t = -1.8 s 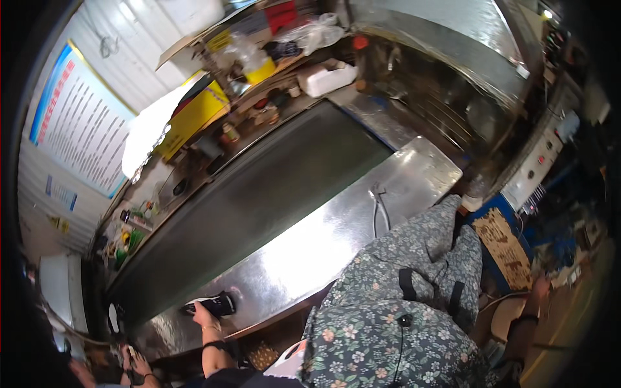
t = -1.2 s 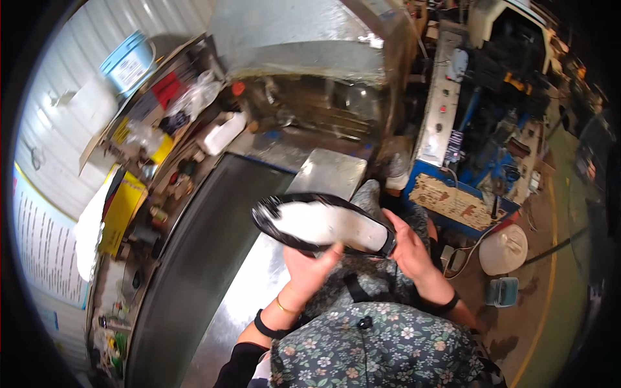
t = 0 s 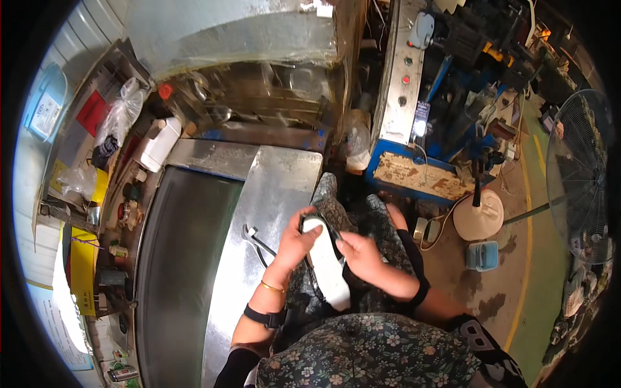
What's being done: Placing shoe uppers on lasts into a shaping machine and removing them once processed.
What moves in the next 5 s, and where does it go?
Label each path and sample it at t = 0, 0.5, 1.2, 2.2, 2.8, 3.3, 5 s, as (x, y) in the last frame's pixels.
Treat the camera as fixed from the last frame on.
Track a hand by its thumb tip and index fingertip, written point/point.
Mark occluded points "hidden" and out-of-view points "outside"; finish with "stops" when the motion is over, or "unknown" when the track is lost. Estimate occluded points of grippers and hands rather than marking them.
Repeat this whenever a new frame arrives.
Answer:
black shoe upper on last: (326, 262) (331, 272) (309, 277) (526, 95) (510, 77) (510, 79) (508, 57)
left hand: (320, 231)/(315, 214) (321, 244)/(317, 232) (299, 259)/(287, 254) (331, 267)/(333, 259) (337, 260)/(338, 252) (340, 259)/(340, 252) (344, 257)/(343, 249)
right hand: (341, 247)/(338, 243) (331, 255)/(340, 257) (313, 265)/(323, 241) (506, 121)/(518, 99) (493, 104)/(498, 83) (488, 99)/(496, 79) (492, 64)/(504, 56)

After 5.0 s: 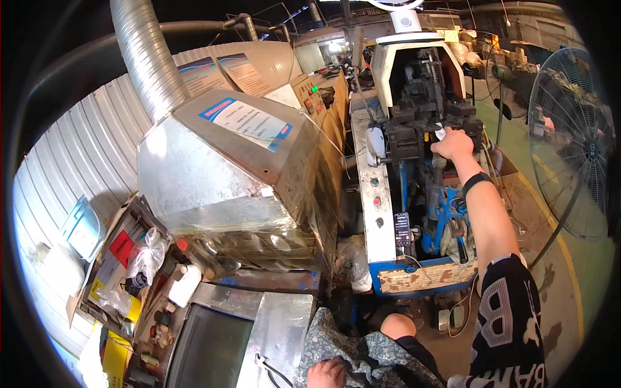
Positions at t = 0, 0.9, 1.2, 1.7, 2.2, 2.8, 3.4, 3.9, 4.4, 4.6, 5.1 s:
black shoe upper on last: (441, 137) (442, 136) (443, 136) (452, 163) (308, 367) outside (270, 268) stops
left hand: (344, 372)/(342, 366) (345, 373)/(344, 367) (345, 373)/(344, 367) (345, 372)/(345, 366) (312, 363)/(286, 345) (293, 372)/(282, 360) (295, 372)/(288, 361) outside outside outside outside
right hand: (436, 149)/(447, 129) (438, 149)/(449, 129) (441, 148)/(450, 131) (458, 192)/(459, 162) outside/(323, 374) (368, 366)/(356, 362) (292, 356)/(287, 348) (316, 387)/(314, 385) stops

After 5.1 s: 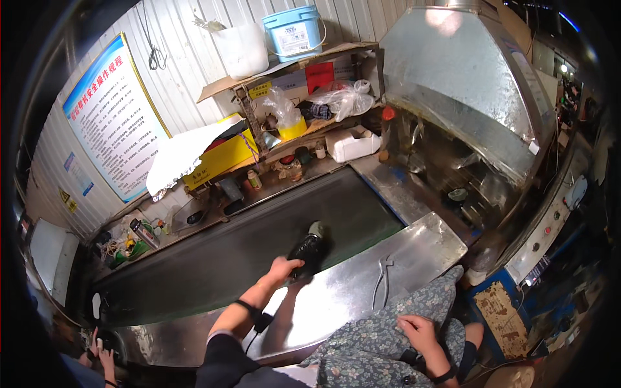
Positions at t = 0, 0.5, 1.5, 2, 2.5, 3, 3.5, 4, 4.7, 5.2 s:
black shoe upper on last: (308, 252) (425, 344) (420, 337) (425, 336) (431, 334) (414, 326) (431, 316) (582, 280) (598, 264) (603, 251)
left hand: (304, 266)/(300, 267) (423, 312)/(438, 321) (437, 315)/(438, 287) (423, 315)/(425, 301) (422, 317)/(426, 300) (405, 305)/(393, 299) (401, 278)/(421, 288) (409, 338)/(418, 327) (412, 340)/(418, 333) (417, 337)/(420, 331)
right hand: (404, 323)/(402, 319) (440, 349)/(461, 327) (434, 306)/(451, 289) (430, 321)/(422, 318) (414, 328)/(432, 316) (407, 316)/(422, 310) (416, 323)/(434, 300) (563, 317)/(582, 293) (582, 287)/(595, 266) (590, 270)/(600, 252)

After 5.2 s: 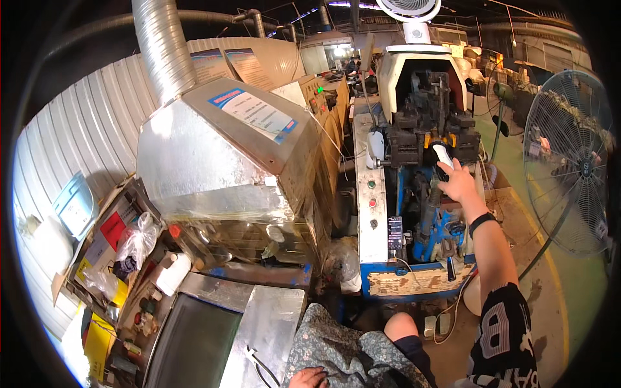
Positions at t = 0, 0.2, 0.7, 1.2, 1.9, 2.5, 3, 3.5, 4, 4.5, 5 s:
black shoe upper on last: (441, 160) (441, 154) (443, 147) (443, 145) (440, 142) (440, 143) (445, 153) (441, 191) (316, 385) (331, 372) (278, 259)
left hand: (327, 381)/(325, 375) (328, 380)/(326, 375) (327, 379)/(326, 374) (327, 380)/(326, 374) (328, 380)/(326, 375) (327, 379)/(326, 374) (328, 379)/(327, 375) (324, 376)/(326, 372) (295, 363)/(311, 364) (288, 367)/(277, 355) (284, 366)/(278, 356)
right hand: (443, 186)/(441, 163) (440, 176)/(440, 154) (441, 167)/(440, 144) (441, 169)/(439, 145) (438, 162)/(438, 140) (439, 161)/(442, 140) (443, 175)/(448, 152) (440, 230)/(448, 203) (339, 358)/(325, 355) (365, 348)/(349, 344) (289, 345)/(285, 336)

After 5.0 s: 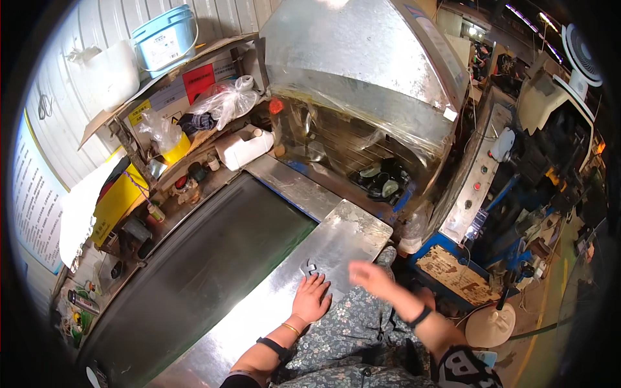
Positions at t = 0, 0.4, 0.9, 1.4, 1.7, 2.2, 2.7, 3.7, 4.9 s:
black shoe upper on last: (390, 182) (390, 182) (390, 182) (384, 183) (385, 182) (377, 183) (377, 183) hidden hidden
black shoe upper on last: hidden hidden (151, 315) (151, 315) (151, 315) (151, 315) (151, 315) (164, 293) (376, 330)
left hand: (329, 296)/(328, 283) (330, 294)/(329, 282) (352, 253)/(347, 236) (355, 257)/(348, 240) (356, 258)/(349, 241) (356, 257)/(349, 239) (288, 288)/(285, 274) (177, 311)/(167, 313) (377, 300)/(376, 282)
right hand: (351, 278)/(349, 265) (354, 311)/(349, 306) (383, 260)/(376, 255) (377, 188)/(398, 192) (380, 200)/(393, 183) (372, 204)/(373, 199) (352, 317)/(347, 314) (350, 316)/(346, 313) (375, 327)/(374, 325)

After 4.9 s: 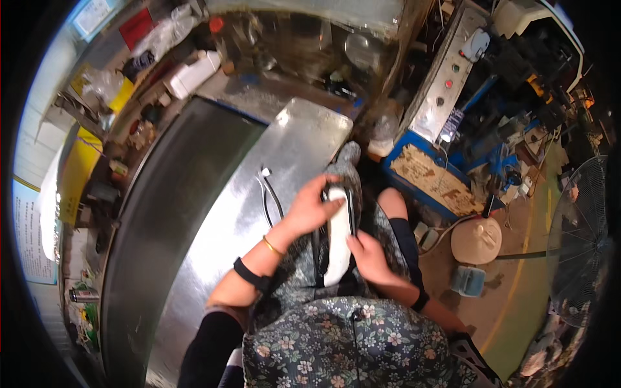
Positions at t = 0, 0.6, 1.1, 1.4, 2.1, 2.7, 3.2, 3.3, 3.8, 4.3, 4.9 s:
black shoe upper on last: (338, 234) (335, 236) (315, 224) (316, 224) (409, 190) (544, 111) (544, 119) (545, 118) (543, 97) (550, 94) (550, 96)
left hand: (340, 200)/(337, 179) (326, 209)/(322, 191) (299, 202)/(293, 217) (310, 211)/(301, 207) (354, 229)/(355, 209) (335, 245)/(340, 239) (335, 242)/(339, 235) (336, 239)/(340, 232) (335, 242)/(338, 234) (334, 241)/(335, 236) (333, 241)/(333, 237)
right hand: (344, 234)/(343, 231) (339, 219)/(348, 213) (322, 220)/(337, 197) (324, 223)/(340, 199) (415, 227)/(416, 189) (532, 136)/(539, 119) (519, 134)/(533, 122) (519, 131)/(532, 118) (521, 111)/(529, 97) (528, 107)/(536, 93) (529, 109)/(536, 94)

